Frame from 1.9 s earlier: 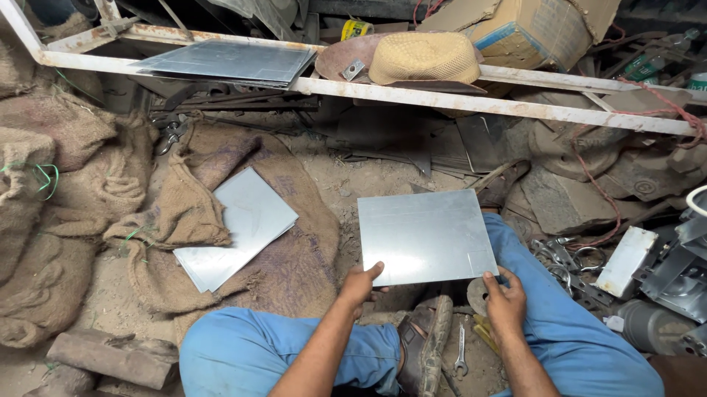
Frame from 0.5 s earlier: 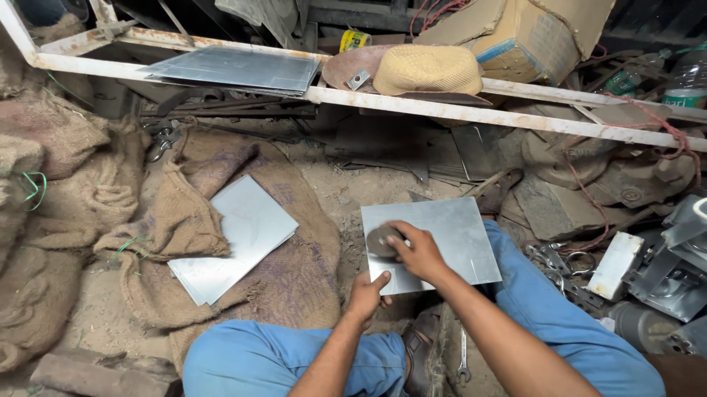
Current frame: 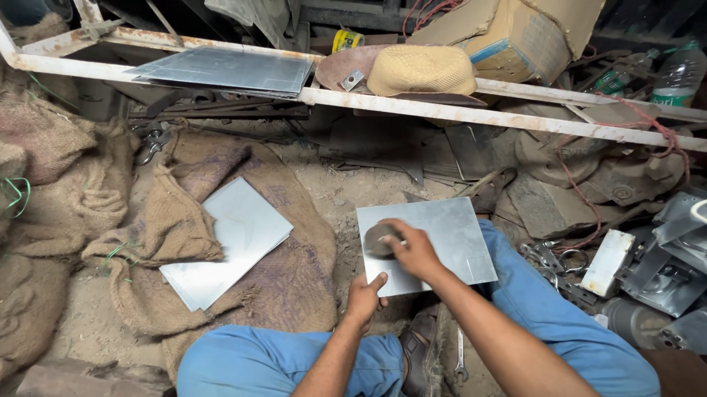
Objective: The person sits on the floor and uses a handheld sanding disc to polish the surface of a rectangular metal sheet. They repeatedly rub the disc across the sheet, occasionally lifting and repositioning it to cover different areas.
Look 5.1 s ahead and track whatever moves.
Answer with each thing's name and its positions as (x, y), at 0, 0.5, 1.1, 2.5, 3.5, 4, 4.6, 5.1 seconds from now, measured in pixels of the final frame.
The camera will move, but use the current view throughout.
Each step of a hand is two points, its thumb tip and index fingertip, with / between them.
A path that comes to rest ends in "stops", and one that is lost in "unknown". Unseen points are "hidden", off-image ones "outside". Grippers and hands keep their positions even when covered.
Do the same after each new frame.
round sanding disc: (382, 240) (410, 275) (407, 284) (404, 273) (402, 268) (405, 282) (400, 267) (397, 253)
right hand: (385, 241)/(380, 225) (403, 285)/(414, 253) (403, 293)/(413, 261) (401, 282)/(415, 253) (400, 278)/(409, 248) (401, 289)/(412, 259) (399, 276)/(410, 249) (394, 264)/(406, 237)

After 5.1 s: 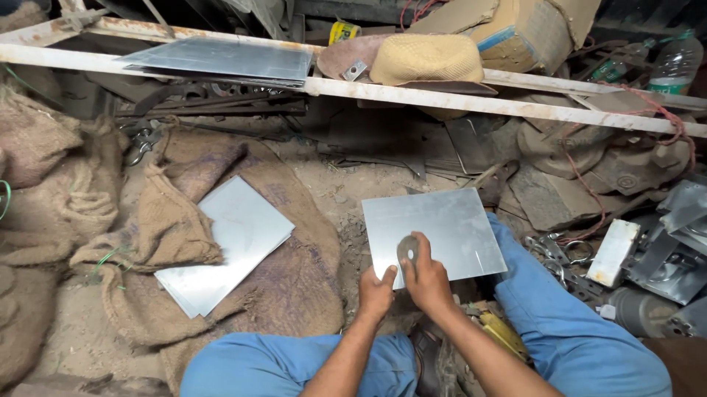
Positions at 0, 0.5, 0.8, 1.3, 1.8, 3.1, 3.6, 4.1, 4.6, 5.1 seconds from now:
rectangular metal sheet: (433, 236) (436, 246) (440, 257) (440, 257) (439, 255) (437, 252) (441, 253) stops
round sanding disc: (409, 251) (424, 263) (409, 260) (401, 258) (400, 258) (379, 258) (373, 257) (389, 262) (452, 350) (463, 312)
left hand: (394, 267)/(396, 267) (394, 272)/(396, 275) (391, 277)/(393, 277) (392, 277)/(393, 275) (389, 276)/(389, 272) (391, 276)/(393, 278) (392, 277)/(390, 275) (388, 277)/(390, 278) (399, 291)/(393, 288) (404, 315)/(362, 284)
right hand: (406, 263)/(418, 235) (420, 275)/(428, 242) (412, 276)/(400, 243) (399, 272)/(386, 245) (401, 269)/(386, 245) (388, 269)/(374, 248) (380, 265)/(366, 242) (393, 272)/(379, 251) (447, 343)/(443, 330) (464, 303)/(455, 301)

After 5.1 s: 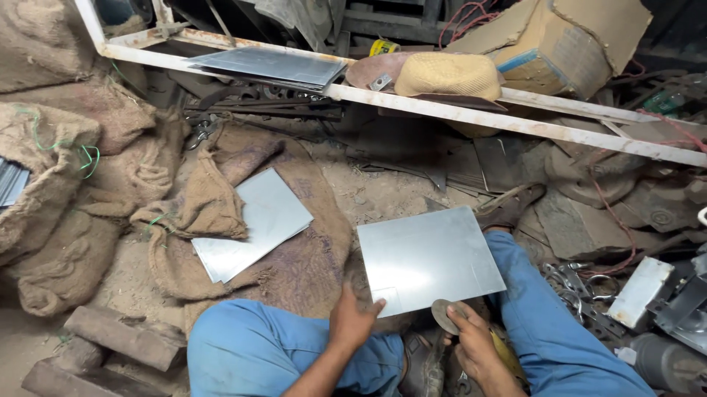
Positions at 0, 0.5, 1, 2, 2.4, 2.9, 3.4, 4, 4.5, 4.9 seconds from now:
rectangular metal sheet: (429, 259) (437, 257) (438, 256) (434, 244) (436, 246) stops
round sanding disc: (447, 316) (460, 311) (469, 300) (487, 292) (500, 297) (495, 299) stops
small square metal piece: (386, 302) (389, 310) (366, 259) (384, 301) (385, 283) (396, 281) (397, 284) (405, 291) stops
left hand: (382, 303)/(351, 270) (389, 329)/(387, 294) (362, 250)/(348, 229) (380, 288)/(378, 294) (384, 272)/(376, 268) (393, 283)/(382, 259) (397, 300)/(389, 267) (401, 310)/(396, 278) stops
right hand: (449, 308)/(443, 306) (461, 301)/(457, 295) (468, 292)/(469, 285) (489, 285)/(489, 276) (503, 287)/(505, 279) (498, 288)/(500, 281) (496, 290)/(497, 283) (501, 292)/(503, 285) stops

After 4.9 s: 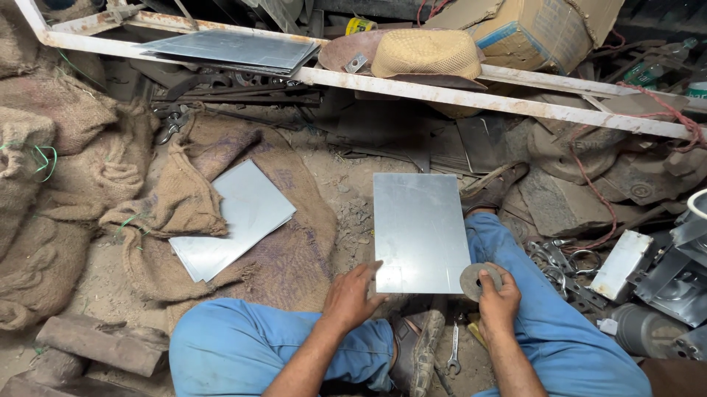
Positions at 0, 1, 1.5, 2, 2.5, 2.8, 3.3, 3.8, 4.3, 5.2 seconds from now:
round sanding disc: (481, 281) (480, 281) (482, 278) (448, 266) (441, 270) (454, 274) (427, 300) (410, 261) (401, 254) (404, 253)
left hand: (387, 300)/(377, 262) (387, 297)/(373, 282) (393, 296)/(370, 275) (387, 273)/(389, 279) (393, 268)/(395, 276) (392, 269)/(395, 275) (391, 267)/(397, 270) stops
right hand: (483, 272)/(485, 265) (483, 271)/(485, 264) (486, 269)/(493, 262) (452, 277)/(463, 254) (451, 279)/(466, 254) (462, 285)/(462, 258) (422, 301)/(431, 281) (403, 264)/(415, 240) (396, 257)/(408, 234) (400, 256)/(412, 233)

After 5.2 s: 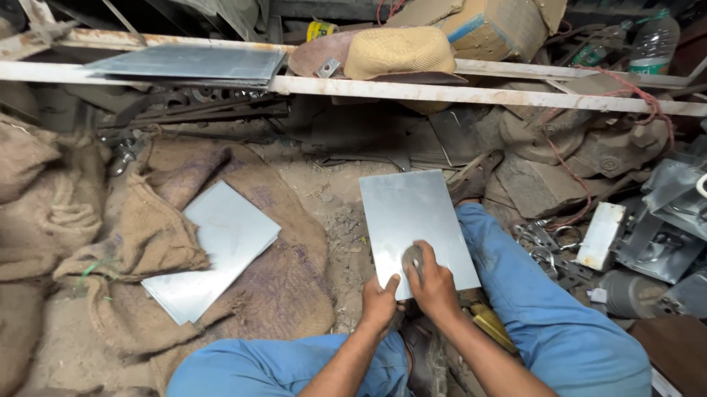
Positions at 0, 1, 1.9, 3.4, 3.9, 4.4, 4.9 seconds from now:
round sanding disc: (413, 262) (417, 285) (416, 310) (385, 259) (374, 258) (366, 261) (373, 259)
right hand: (409, 266)/(418, 241) (412, 288)/(422, 264) (415, 318)/(416, 288) (385, 267)/(373, 244) (378, 266)/(364, 244) (371, 268)/(358, 246) (380, 267)/(367, 244)

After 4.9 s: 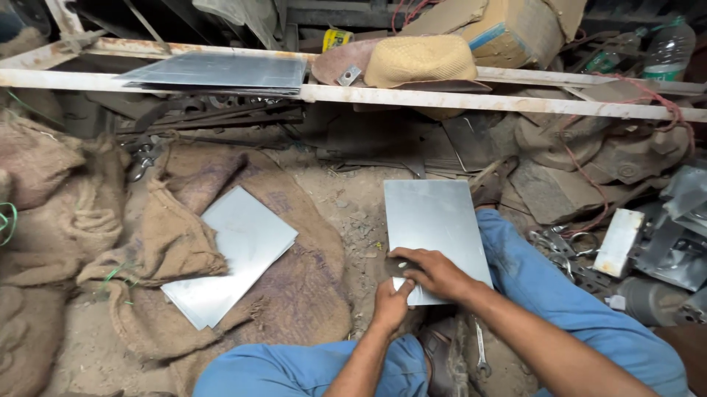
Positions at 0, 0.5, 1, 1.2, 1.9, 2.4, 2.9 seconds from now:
rectangular metal sheet: (435, 240) (437, 243) (445, 245) (446, 244) (451, 251) stops
round sanding disc: (399, 266) (415, 270) (468, 358) (466, 328) (476, 327) (469, 302) (468, 300)
small square metal piece: (404, 290) (407, 292) (417, 295) (419, 296) (438, 314) (433, 310) (425, 297)
left hand: (414, 281)/(419, 283) (413, 282)/(418, 281) (424, 295)/(426, 301) (416, 305)/(417, 315) (443, 333)/(428, 298) (439, 331)/(421, 297) (422, 303)/(418, 298)
right hand: (407, 274)/(395, 251) (421, 277)/(405, 256) (466, 331)/(451, 338) (469, 306)/(458, 310) (478, 305)/(469, 313) (479, 288)/(480, 274) outside

